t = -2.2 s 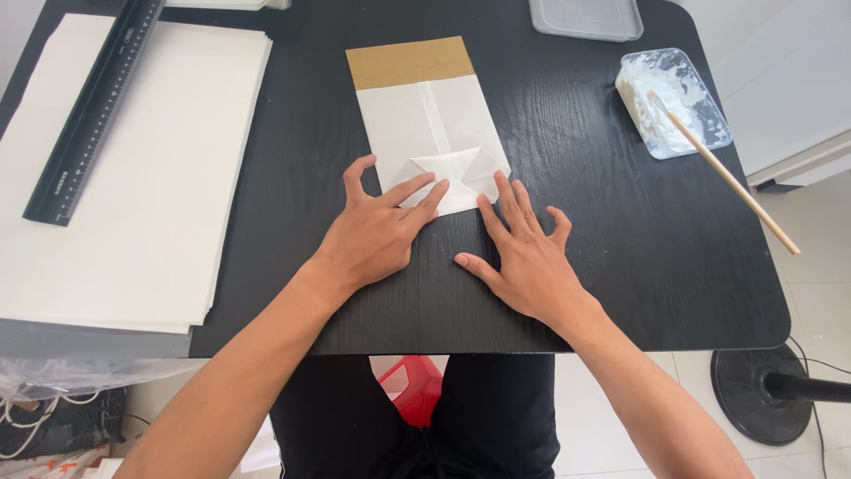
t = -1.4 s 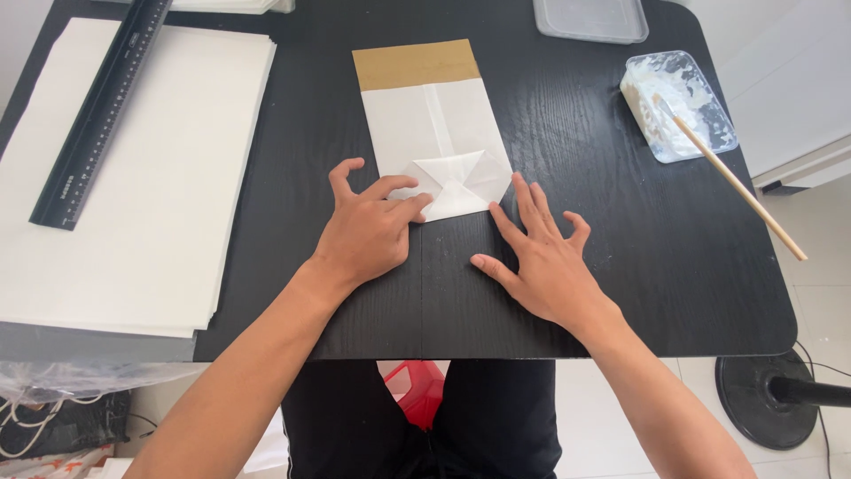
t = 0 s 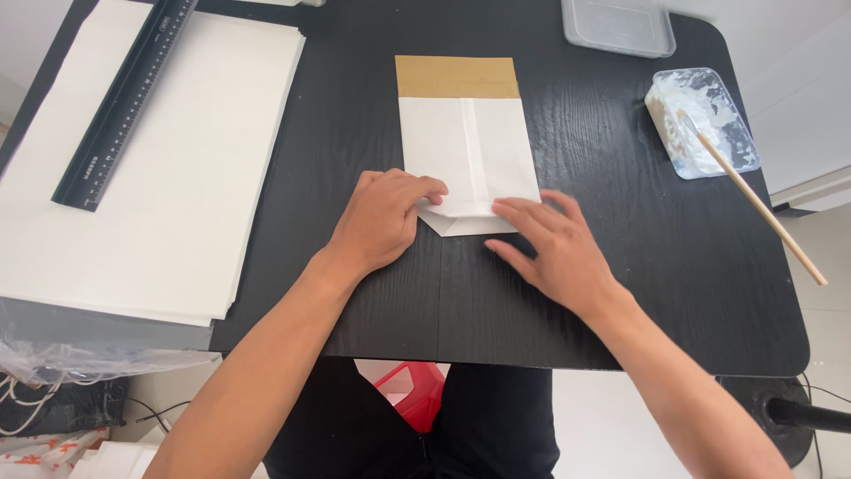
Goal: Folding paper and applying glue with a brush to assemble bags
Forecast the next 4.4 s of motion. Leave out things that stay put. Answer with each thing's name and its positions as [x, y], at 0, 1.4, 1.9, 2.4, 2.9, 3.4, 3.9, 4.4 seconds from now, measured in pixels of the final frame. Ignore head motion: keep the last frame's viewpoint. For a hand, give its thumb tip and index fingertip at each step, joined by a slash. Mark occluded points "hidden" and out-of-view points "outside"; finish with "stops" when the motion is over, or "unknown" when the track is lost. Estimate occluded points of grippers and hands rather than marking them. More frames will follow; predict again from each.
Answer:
white paper bag: [469, 162] [472, 162] [472, 168] [485, 207] [502, 280] [521, 317] [467, 353] [419, 342]
brown cardboard template: [457, 81] [465, 80] [464, 84] [476, 118] [487, 179] [506, 210] [419, 254] [365, 256]
left hand: [403, 200]/[444, 200] [442, 196]/[447, 186] [452, 250]/[441, 233] [484, 455]/[506, 426] [443, 475]/[461, 379] [465, 312]/[473, 297] [427, 225]/[357, 257] [350, 228]/[290, 275]
right hand: [490, 242]/[489, 210] [518, 204]/[513, 193] [514, 244]/[510, 233] [539, 296]/[523, 271] [566, 367]/[554, 349] [587, 379]/[557, 376] [561, 403]/[538, 383] [487, 404]/[485, 388]

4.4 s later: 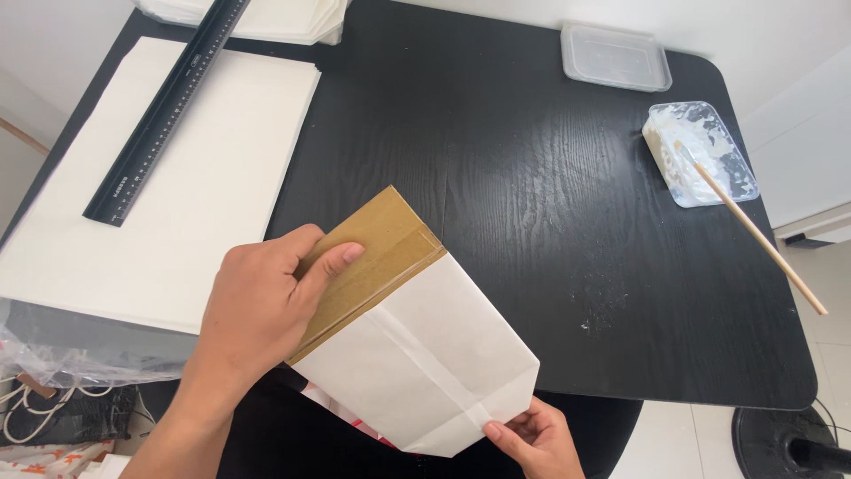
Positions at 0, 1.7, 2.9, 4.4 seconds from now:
white paper bag: [419, 359] [631, 240] outside outside
brown cardboard template: [368, 273] [420, 245] [453, 270] [453, 270]
black ruler: [170, 100] [170, 100] [105, 38] [165, 55]
left hand: [355, 245]/[297, 288] [328, 207]/[339, 182] [144, 71]/[127, 52] [192, 92]/[190, 77]
right hand: [487, 426]/[485, 410] [707, 309]/[742, 300] outside [268, 32]/outside

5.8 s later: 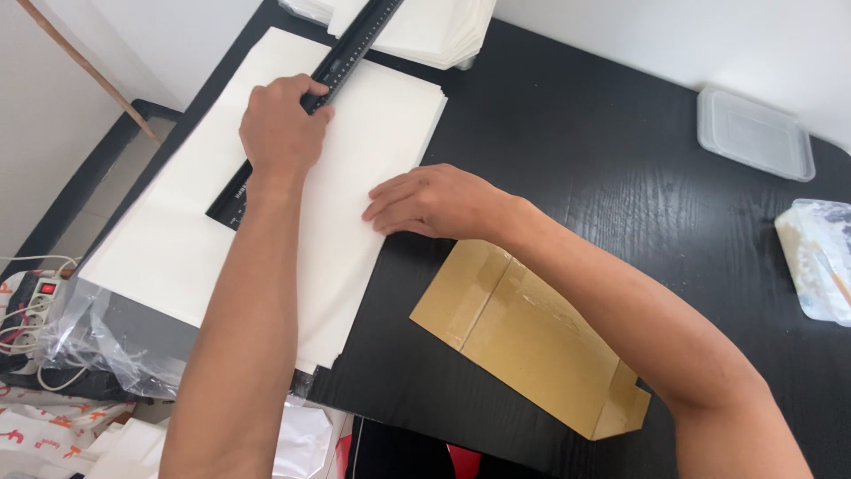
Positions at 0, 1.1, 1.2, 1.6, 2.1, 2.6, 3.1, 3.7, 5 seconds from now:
brown cardboard template: [529, 333] [529, 333] [529, 333] [529, 333] [722, 411] [711, 409] [675, 471] [646, 477] [567, 249]
white paper sheet: [306, 200] [371, 235] [388, 247] [480, 298] [526, 309] [534, 278] [536, 283] [539, 287] [565, 314]
left hand: [326, 111]/[323, 94] [327, 114]/[326, 98] [328, 114]/[326, 99] [348, 124]/[351, 98] [522, 266]/[517, 233] [547, 237]/[554, 212] [553, 245]/[555, 218] [559, 254]/[557, 222] [512, 224]/[519, 218]
right hand: [383, 231]/[376, 228] [451, 279]/[438, 282] [468, 293]/[454, 295] [570, 349]/[573, 340] [737, 388]/[801, 359] [750, 387]/[785, 363] [699, 464]/[726, 402] [669, 463]/[706, 407] [671, 271]/[684, 235]

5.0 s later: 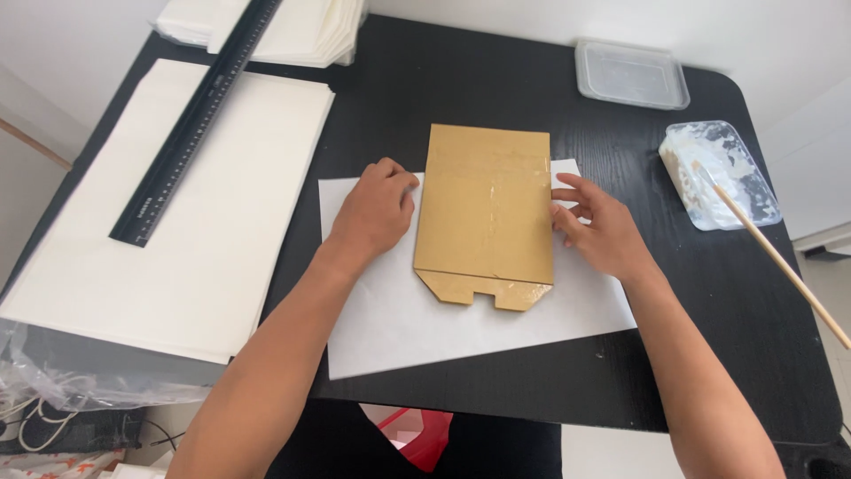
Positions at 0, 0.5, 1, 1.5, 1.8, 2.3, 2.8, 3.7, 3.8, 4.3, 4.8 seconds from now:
brown cardboard template: [487, 213] [495, 201] [491, 196] [493, 200] [495, 198] [491, 200] [491, 200] [491, 205] stops
white paper sheet: [468, 266] [469, 248] [470, 246] [475, 253] stops
left hand: [406, 194]/[416, 188] [409, 193]/[433, 174] [422, 201]/[427, 177] [421, 210]/[419, 189] [421, 209]/[423, 186] [419, 218]/[424, 197] stops
right hand: [554, 209]/[562, 174] [563, 203]/[566, 166] [550, 212]/[556, 173] [556, 211]/[557, 199] [558, 218]/[558, 203] [554, 218]/[556, 198] [552, 222]/[556, 208] [553, 225]/[550, 200] stops

